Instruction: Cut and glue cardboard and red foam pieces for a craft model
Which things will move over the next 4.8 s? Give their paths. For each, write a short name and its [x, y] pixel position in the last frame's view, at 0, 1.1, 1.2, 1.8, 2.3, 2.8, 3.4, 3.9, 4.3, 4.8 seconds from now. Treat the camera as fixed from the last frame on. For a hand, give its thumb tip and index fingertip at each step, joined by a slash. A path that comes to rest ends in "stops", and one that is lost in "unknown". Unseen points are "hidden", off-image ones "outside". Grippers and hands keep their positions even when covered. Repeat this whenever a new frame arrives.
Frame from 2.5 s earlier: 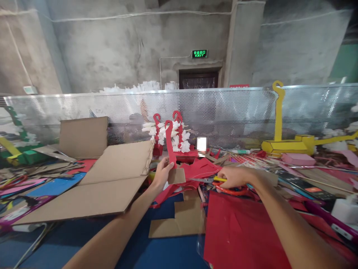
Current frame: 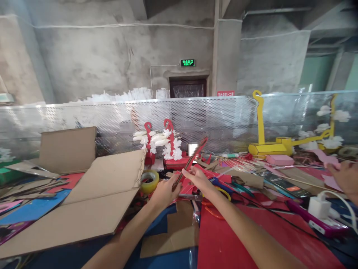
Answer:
red foam hook with cardboard base: [189, 163] [190, 169] [188, 168] [189, 171] [189, 172] [189, 173] [190, 172] [189, 175] [201, 162] [205, 161]
left hand: [180, 185]/[183, 178] [183, 186]/[183, 184] [183, 185]/[183, 184] [185, 185]/[182, 188] [184, 184]/[182, 187] [184, 185]/[184, 183] [180, 178]/[186, 180] [187, 186]/[185, 181] [172, 174]/[172, 173] [173, 189]/[175, 188]
right hand: [182, 170]/[185, 172] [188, 166]/[187, 165] [187, 165]/[187, 165] [186, 169]/[188, 168] [187, 169]/[187, 167] [187, 169]/[188, 168] [190, 164]/[191, 164] [187, 169]/[187, 169] [200, 156]/[200, 159] [202, 155]/[206, 158]

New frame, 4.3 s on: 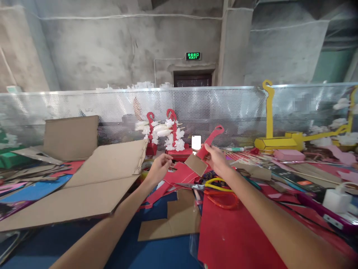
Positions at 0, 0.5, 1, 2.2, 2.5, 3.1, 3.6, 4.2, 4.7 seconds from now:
red foam hook with cardboard base: [204, 151] [208, 150] [208, 150] [209, 151] [212, 149] [206, 145] [213, 140] [226, 138] [240, 136]
L-shaped cardboard scrap: [180, 214] [180, 214] [181, 216] [181, 206] [170, 171] [193, 184] [196, 188] [188, 177] hidden
red foam offcut: [177, 177] [178, 177] [202, 166] stops
left hand: [173, 161]/[173, 161] [173, 177]/[176, 177] [179, 232]/[189, 190] [185, 197]/[188, 185] [177, 167]/[179, 169] [188, 181]/[188, 187] [190, 185]/[188, 194] [178, 174]/[180, 179] unknown
right hand: [203, 144]/[203, 147] [206, 143]/[209, 147] [206, 143]/[210, 147] [207, 144]/[210, 147] [212, 143]/[214, 146] [204, 142]/[208, 144] [205, 138]/[212, 144] [218, 132]/[221, 140] [237, 134]/[239, 138]

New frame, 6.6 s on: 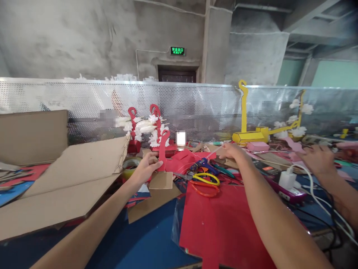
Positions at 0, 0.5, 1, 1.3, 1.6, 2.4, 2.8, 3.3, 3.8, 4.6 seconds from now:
red foam hook with cardboard base: [162, 160] [161, 158] [157, 152] [156, 153] [156, 153] [160, 159] [164, 159] [172, 157] [170, 160] [169, 178]
long cardboard strip: [232, 163] [225, 152] [200, 164] [201, 169] [198, 171] hidden hidden [220, 163] stops
large creased cardboard sheet: [70, 185] [70, 185] [70, 185] [70, 185] [70, 185] [70, 185] [70, 185] [70, 185] [68, 162] [67, 153]
left hand: [164, 161]/[159, 157] [163, 159]/[159, 156] [159, 156]/[157, 154] [158, 155]/[156, 155] [158, 154]/[155, 155] [163, 160]/[159, 161] [168, 161]/[162, 163] [147, 193]/[150, 176] [35, 187]/[50, 169] [29, 200]/[48, 169]
right hand: [217, 153]/[222, 150] [226, 146]/[226, 147] [207, 154]/[199, 154] [203, 159]/[195, 159] [198, 161]/[191, 161] unknown

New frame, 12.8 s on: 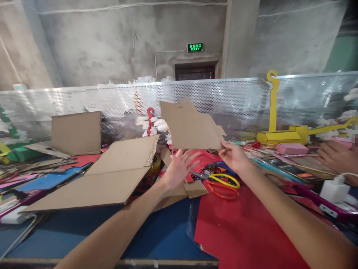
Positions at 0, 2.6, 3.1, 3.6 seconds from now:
scissors with yellow and orange handles: [216, 182] [201, 166] stops
wide notched cardboard piece: [190, 128] [154, 145] [156, 145] [158, 144]
left hand: [179, 153]/[192, 148] [173, 150]/[175, 148] [175, 150]/[177, 148] [178, 151]/[179, 149]
right hand: [218, 141]/[225, 142] [193, 156]/[196, 166] unknown

